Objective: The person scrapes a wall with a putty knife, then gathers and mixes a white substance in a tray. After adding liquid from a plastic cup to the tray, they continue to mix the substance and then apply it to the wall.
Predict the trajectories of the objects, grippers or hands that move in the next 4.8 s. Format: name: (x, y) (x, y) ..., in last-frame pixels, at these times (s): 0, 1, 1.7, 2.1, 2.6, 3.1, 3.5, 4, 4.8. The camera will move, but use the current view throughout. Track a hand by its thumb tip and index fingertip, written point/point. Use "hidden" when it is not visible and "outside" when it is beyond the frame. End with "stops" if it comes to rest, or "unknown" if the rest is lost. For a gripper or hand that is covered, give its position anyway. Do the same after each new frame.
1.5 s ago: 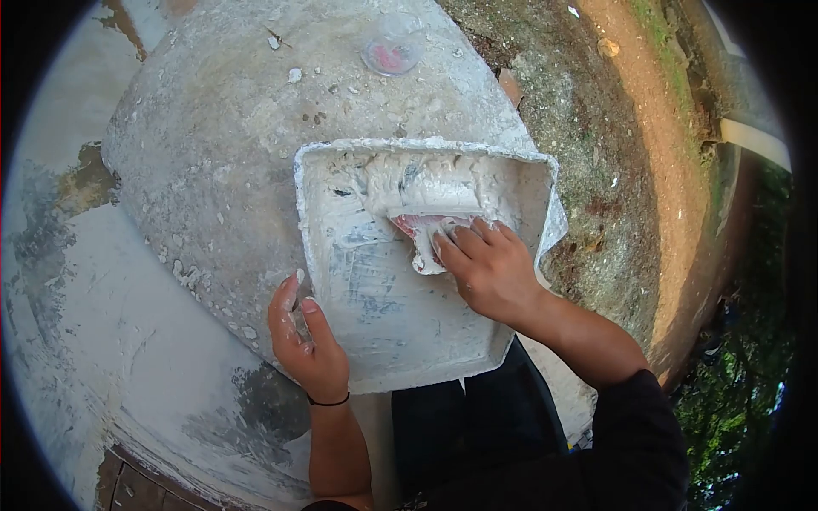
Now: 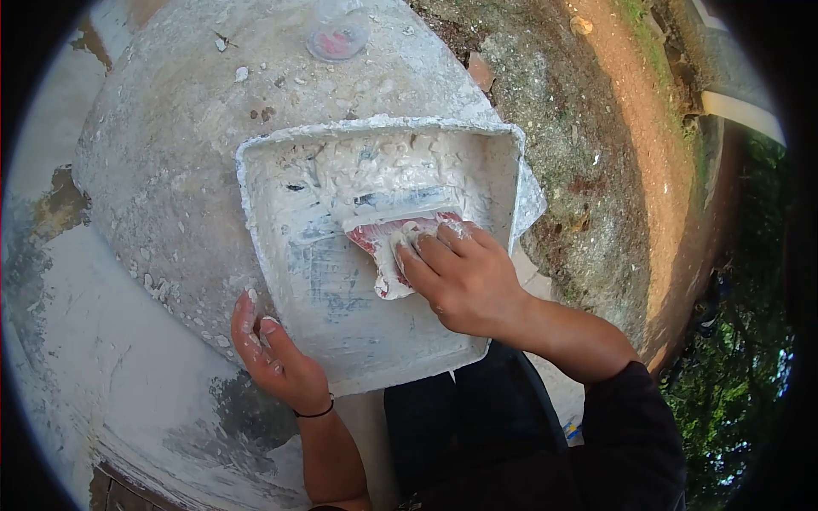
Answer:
red putty knife coated in white paste: (400, 239) (331, 253) (315, 240) (309, 212) (295, 212) (312, 207) (308, 217) (327, 200) (416, 186)
white-crusted rectangular mixing tray: (380, 252) hidden (366, 252) (365, 255) (364, 258) (366, 258) (368, 257) (364, 259) (371, 257)
right hand: (421, 269)/(405, 240) (351, 287)/(345, 266) (333, 273)/(317, 245) (327, 243)/(317, 216) (329, 237)/(330, 217) (335, 225)/(341, 196) (328, 228)/(341, 192) (341, 210)/(348, 176) (439, 191)/(444, 168)

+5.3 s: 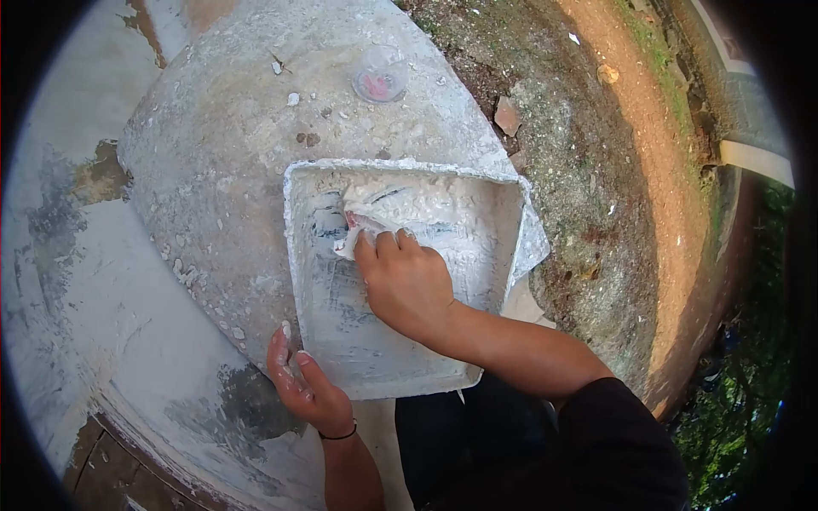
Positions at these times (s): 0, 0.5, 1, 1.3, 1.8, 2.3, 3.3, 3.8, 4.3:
red putty knife coated in white paste: (367, 227) (364, 245) (362, 196) (392, 229) (365, 214) (341, 193) (353, 191) (370, 188) (368, 190)
white-crusted rectangular mixing tray: (399, 275) (401, 271) (397, 272) (394, 273) (391, 275) (377, 282) (377, 273) (382, 265) (373, 252)
left hand: (299, 355)/(282, 333) (326, 355)/(304, 333) unknown
right hand: (381, 271)/(372, 238) (394, 272)/(370, 245) (386, 229)/(367, 204) (416, 266)/(394, 239) (398, 252)/(382, 226) (380, 225)/(363, 208) (390, 218)/(362, 195) (401, 211)/(384, 190) (397, 211)/(391, 199)

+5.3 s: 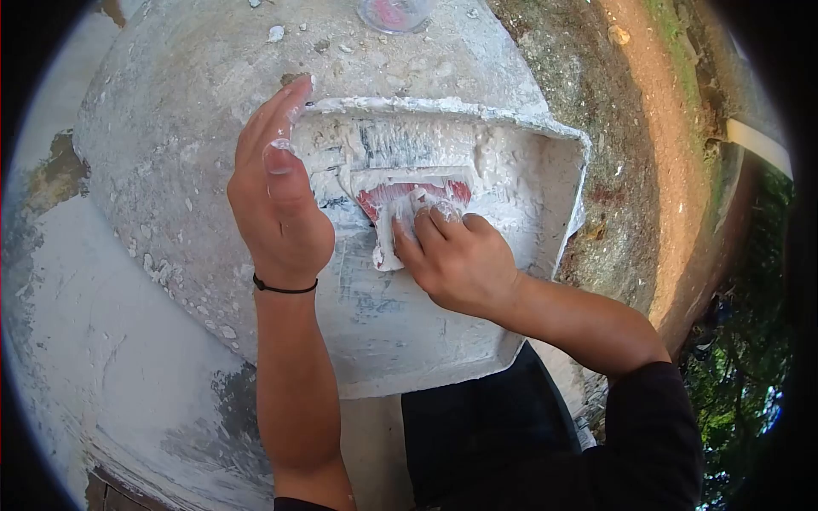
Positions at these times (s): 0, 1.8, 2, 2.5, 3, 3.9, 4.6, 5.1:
red putty knife coated in white paste: (409, 202) (438, 205) (449, 168) (439, 161) (421, 176) (393, 170) (391, 207) (374, 203)
white-crusted rectangular mixing tray: (424, 243) hidden (444, 248) (457, 264) (453, 271) (453, 273) (443, 281) (448, 278)
right hand: (427, 255)/(400, 227) (459, 243)/(440, 212) (458, 219)/(447, 188) (446, 210)/(432, 187) (438, 212)/(430, 202) (430, 207)/(426, 206) (416, 235)/(414, 226) (404, 232)/(404, 224)

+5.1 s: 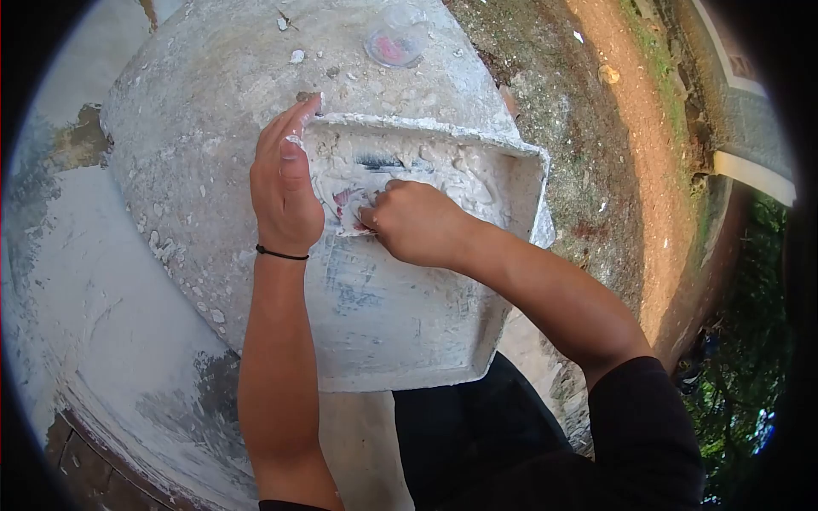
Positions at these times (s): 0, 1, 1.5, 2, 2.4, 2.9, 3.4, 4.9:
red putty knife coated in white paste: (362, 204) (436, 219) (471, 196) (424, 186) (429, 215) (453, 197) (441, 157) (444, 191)
white-crusted rectangular mixing tray: (414, 252) (420, 253) (418, 255) (407, 247) (395, 239) (404, 236) (411, 231) (425, 234)
left hand: (291, 140)/(317, 103) (316, 144)/(323, 104) (319, 145)/(321, 103) (311, 141)/(320, 100) (304, 135)/(317, 99) (307, 132)/(318, 97) (308, 131)/(320, 99) (318, 135)/(322, 98)
right hand: (385, 230)/(386, 225) (453, 244)/(444, 236) (489, 224)/(476, 202) (429, 224)/(425, 206) (447, 255)/(436, 231) (483, 230)/(466, 200) (469, 188)/(448, 159) (458, 233)/(438, 210)

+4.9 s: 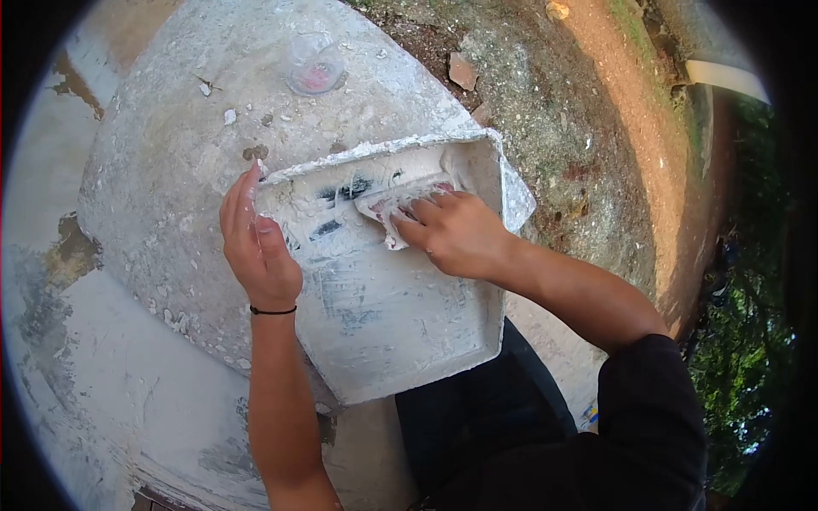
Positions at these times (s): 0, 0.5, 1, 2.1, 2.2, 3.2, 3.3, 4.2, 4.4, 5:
red putty knife coated in white paste: (403, 204) (402, 197) (399, 188) (388, 199) (398, 212) (401, 212) (387, 197) (384, 191) (387, 179) (382, 179)
white-crusted rectangular mixing tray: (386, 264) (381, 257) (383, 244) (379, 236) (378, 235) (381, 241) (381, 242) (382, 249) stops
left hand: (260, 215)/(256, 168) (262, 218)/(259, 171) (276, 221)/(260, 174) (265, 217)/(259, 171) stops
right hand: (426, 241)/(402, 224) (401, 240)/(388, 211) (399, 234)/(386, 213) (403, 234)/(388, 208) (410, 248)/(390, 222) (412, 247)/(393, 225) (406, 241)/(386, 219) (421, 204)/(400, 186) (419, 200)/(405, 187) (414, 185)/(403, 179)

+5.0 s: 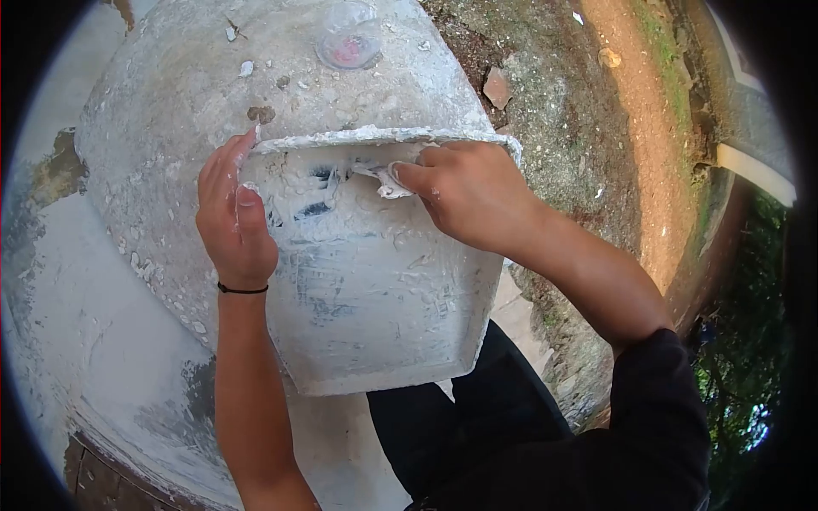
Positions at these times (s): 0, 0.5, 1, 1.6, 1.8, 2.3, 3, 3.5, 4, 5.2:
red putty knife coated in white paste: (389, 178) (369, 210) (403, 246) (395, 246) (394, 248) (367, 247) (455, 266) (414, 260) (407, 248) (396, 210)
white-crusted rectangular mixing tray: (371, 255) (368, 257) (357, 263) (331, 268) (329, 267) (340, 256) (362, 258) (371, 244) (375, 242) (347, 241)
left hand: (245, 185)/(251, 136) (248, 189)/(254, 138) (235, 189)/(250, 137) (231, 187)/(244, 136) (229, 185)/(243, 134) (228, 188)/(248, 137) (225, 188)/(250, 137) (212, 185)/(244, 133) (259, 156)/(252, 125) (209, 181)/(206, 149)
right hand: (422, 194)/(411, 184) (410, 234)/(391, 216) (426, 293)/(401, 265) (391, 293)/(385, 271) (386, 298)/(381, 277) (363, 287)/(359, 270) (466, 311)/(465, 282) (402, 308)/(405, 284) (395, 301)/(396, 272) (425, 260)/(409, 230)

